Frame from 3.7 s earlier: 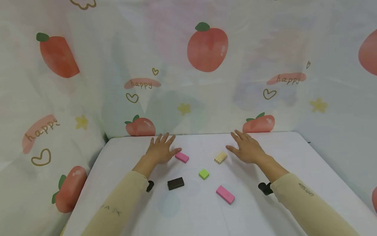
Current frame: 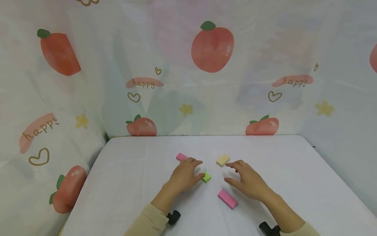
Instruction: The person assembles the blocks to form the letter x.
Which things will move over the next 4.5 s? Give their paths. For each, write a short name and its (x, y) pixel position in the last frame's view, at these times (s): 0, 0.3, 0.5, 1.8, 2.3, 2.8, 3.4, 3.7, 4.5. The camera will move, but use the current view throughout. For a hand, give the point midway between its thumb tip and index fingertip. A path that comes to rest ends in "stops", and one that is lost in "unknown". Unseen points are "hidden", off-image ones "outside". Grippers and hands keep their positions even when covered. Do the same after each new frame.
pink rectangular block: (227, 199) (227, 199) (227, 199) (226, 198) (226, 196) (225, 195) (224, 193) (223, 192) (221, 191)
left hand: (210, 168) (211, 170) (212, 171) (214, 175) stops
right hand: (232, 172) (231, 176) (231, 177) (230, 195) (230, 194) (229, 192) (228, 191) (227, 189) (225, 188)

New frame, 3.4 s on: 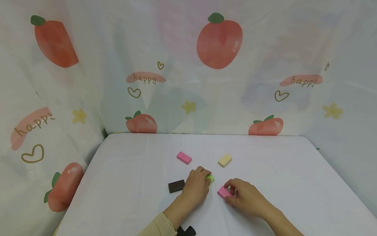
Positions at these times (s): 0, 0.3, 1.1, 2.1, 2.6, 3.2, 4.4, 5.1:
pink rectangular block: (226, 195) (225, 194) (224, 193) (221, 190) (221, 189) (220, 188) stops
right hand: (231, 193) (230, 192) (228, 190) (226, 188) (226, 187) (224, 185) (223, 184) (221, 182)

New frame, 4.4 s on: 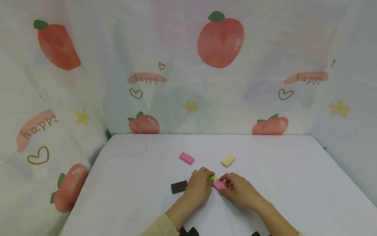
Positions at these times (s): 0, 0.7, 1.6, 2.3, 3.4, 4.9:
left hand: (220, 177) (220, 176) (219, 176) (221, 176) (216, 176) (191, 184)

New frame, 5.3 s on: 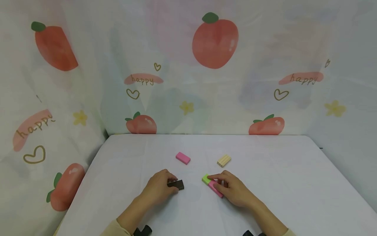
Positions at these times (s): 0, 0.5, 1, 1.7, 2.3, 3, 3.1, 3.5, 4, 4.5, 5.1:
dark brown rectangular block: (176, 186) (177, 185) (179, 186) (180, 186) (182, 187) (184, 187) (185, 187) (185, 187) (187, 187) stops
left hand: (184, 185) (184, 186) (186, 186) (188, 187) (190, 187) (192, 187) (193, 187) (193, 187) (195, 187) stops

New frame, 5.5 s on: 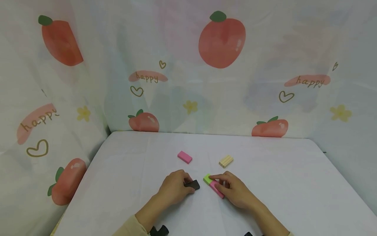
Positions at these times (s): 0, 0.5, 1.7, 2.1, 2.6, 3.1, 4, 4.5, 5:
dark brown rectangular block: (193, 186) (193, 186) (197, 187) (197, 186) (198, 186) (199, 186) stops
left hand: (200, 187) (200, 186) (204, 186) (204, 186) (205, 187) (206, 186) (208, 186) stops

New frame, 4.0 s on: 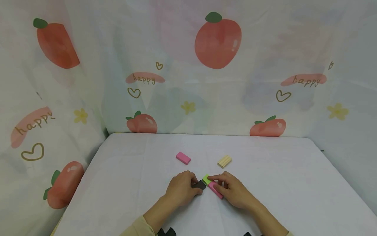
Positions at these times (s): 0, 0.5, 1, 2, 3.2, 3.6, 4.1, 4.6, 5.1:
left hand: (206, 187) (207, 187) (208, 187) (209, 185) (212, 180) stops
right hand: (217, 182) (218, 182) (218, 182) (217, 182) (217, 182) (217, 182) (218, 179) (220, 177) (226, 170)

